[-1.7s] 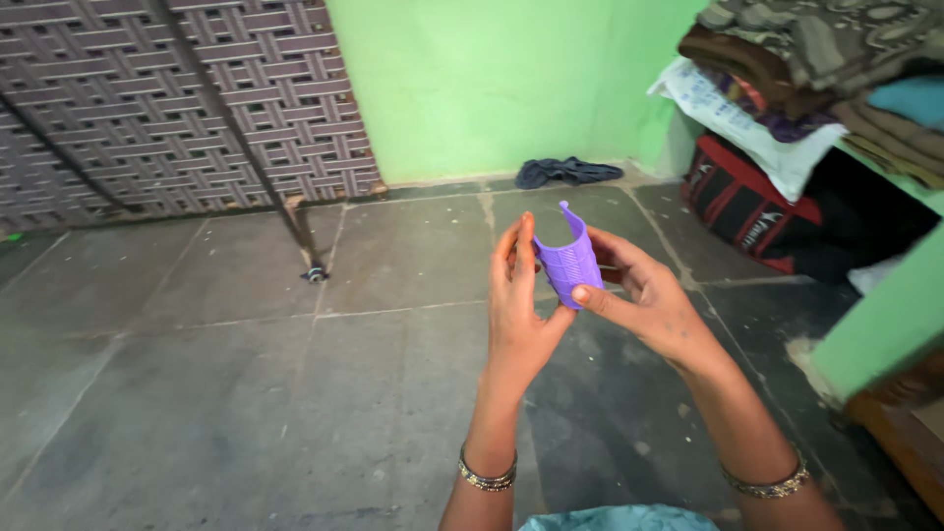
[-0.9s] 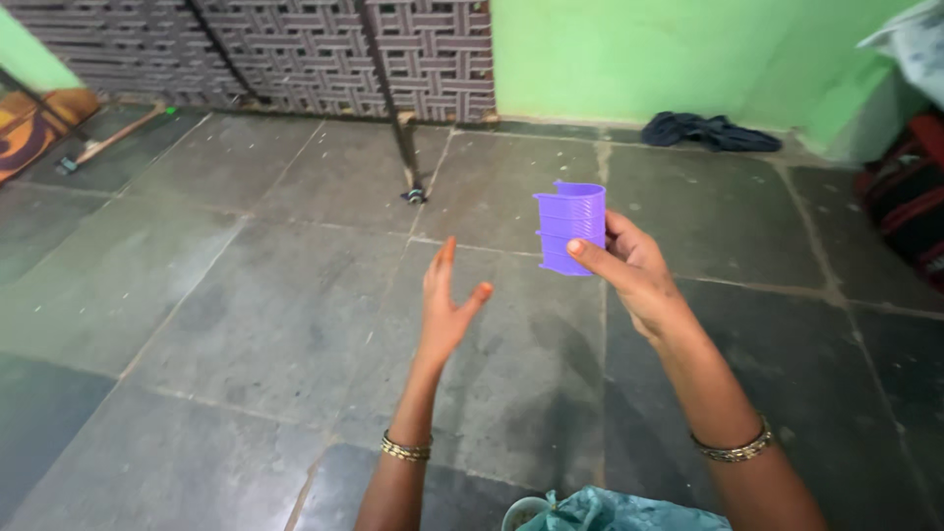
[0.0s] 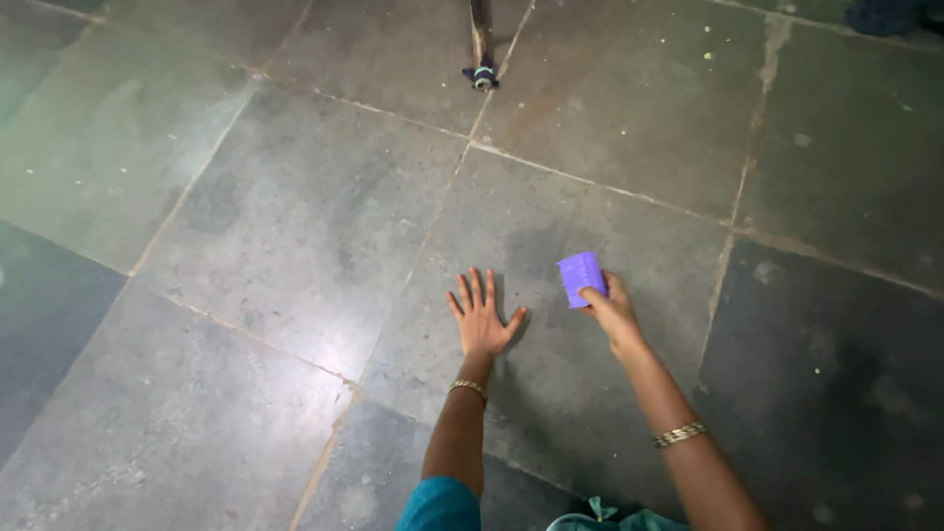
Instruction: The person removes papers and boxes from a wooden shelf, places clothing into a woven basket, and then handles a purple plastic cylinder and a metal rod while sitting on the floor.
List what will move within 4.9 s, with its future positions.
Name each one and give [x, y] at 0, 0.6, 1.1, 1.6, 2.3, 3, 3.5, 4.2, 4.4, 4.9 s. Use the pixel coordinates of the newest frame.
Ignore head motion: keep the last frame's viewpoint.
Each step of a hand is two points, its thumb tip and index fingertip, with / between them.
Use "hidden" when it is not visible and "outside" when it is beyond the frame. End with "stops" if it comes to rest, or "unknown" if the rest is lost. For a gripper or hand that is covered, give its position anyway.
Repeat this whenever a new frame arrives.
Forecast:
purple plastic cylinder: [583, 279] [535, 272] [537, 270] [556, 259] [558, 260] [506, 284] [563, 278] [643, 286] [632, 284] [525, 283]
left hand: [526, 309]/[489, 269] [520, 302]/[485, 263] [522, 305]/[486, 263] [523, 304]/[486, 262] [518, 304]/[481, 265] [513, 305]/[481, 266] [512, 307]/[479, 263] [510, 303]/[477, 265] stops
right hand: [582, 286]/[592, 269] [530, 292]/[550, 263] [531, 285]/[557, 258] [557, 263]/[568, 251] [557, 270]/[571, 252] [507, 299]/[504, 267] [560, 290]/[553, 267] [642, 297]/[647, 268] [631, 294]/[635, 264] [523, 287]/[535, 255]

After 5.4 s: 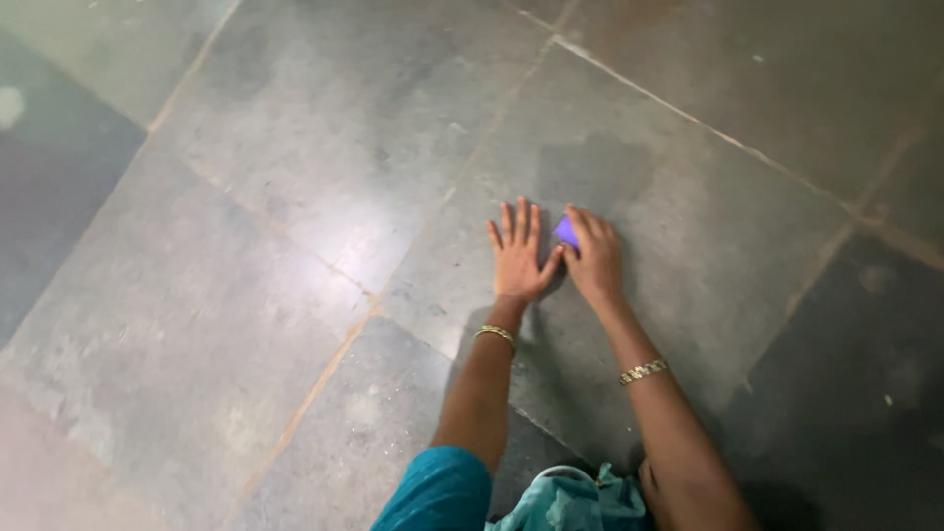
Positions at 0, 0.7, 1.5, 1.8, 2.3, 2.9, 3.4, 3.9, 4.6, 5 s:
purple plastic cylinder: [568, 232] [514, 184] [461, 199] [506, 159] [542, 170] [533, 190] [564, 192] [554, 226] [555, 213] [393, 268]
left hand: [562, 246]/[530, 203] [560, 257]/[532, 204] [568, 252]/[533, 202] [562, 253]/[534, 202] [560, 249]/[517, 197] [564, 254]/[528, 199] [563, 247]/[522, 194] [560, 244]/[529, 201] [555, 234]/[524, 208] [410, 279]/[358, 260]
right hand: [565, 246]/[571, 209] [510, 192]/[535, 160] [477, 219]/[464, 180] [502, 185]/[524, 143] [534, 191]/[571, 152] [529, 206]/[551, 179] [557, 206]/[582, 177] [561, 232]/[567, 205] [536, 295]/[570, 239] [536, 299]/[576, 242]

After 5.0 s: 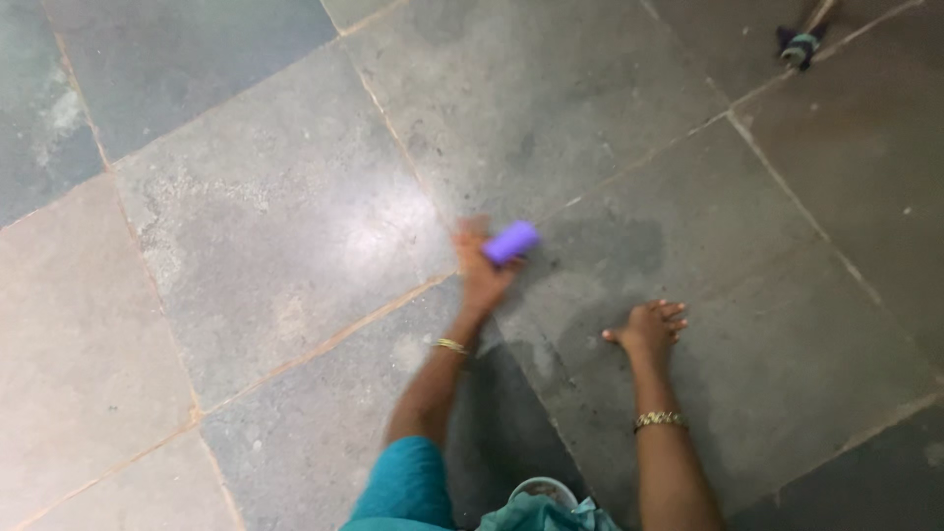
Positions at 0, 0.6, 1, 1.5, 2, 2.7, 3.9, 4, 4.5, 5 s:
purple plastic cylinder: [510, 243] [443, 241] [443, 238] [443, 239] [441, 240] [453, 241] hidden hidden hidden hidden
left hand: [520, 259]/[483, 222] [448, 256]/[421, 242] [445, 255]/[418, 240] [444, 255]/[418, 240] [444, 257]/[417, 241] [449, 259]/[422, 240] [443, 255]/[409, 224] [444, 256]/[409, 225] [438, 255]/[408, 224] [435, 272]/[396, 233]
right hand: [607, 332]/[667, 298] [606, 325]/[657, 297] [459, 272]/[487, 247] [466, 264]/[483, 246] [458, 268]/[469, 248] [461, 236]/[473, 233] [664, 268]/[688, 282] [649, 262]/[684, 274] [448, 292]/[458, 241] [451, 279]/[459, 240]

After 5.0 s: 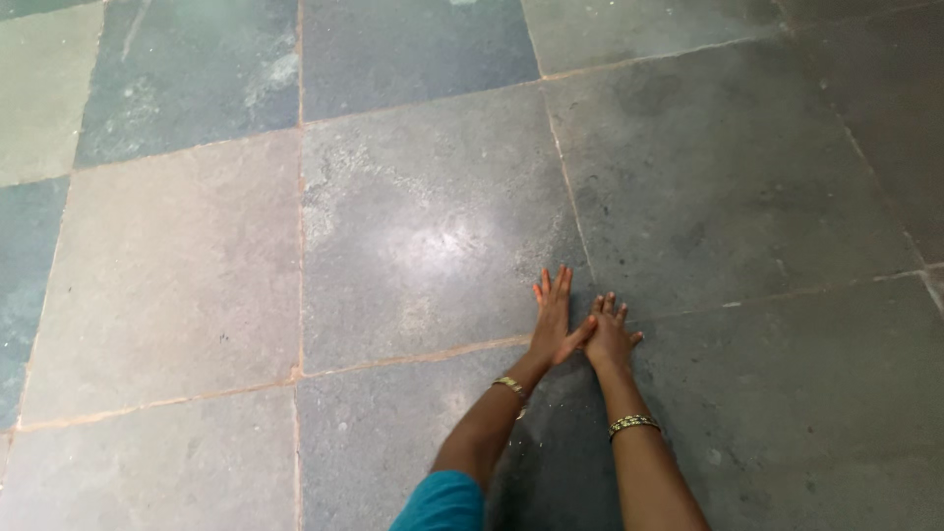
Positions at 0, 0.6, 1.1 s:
left hand: [597, 321]/[567, 269] [407, 340]/[374, 294] [401, 339]/[370, 292]

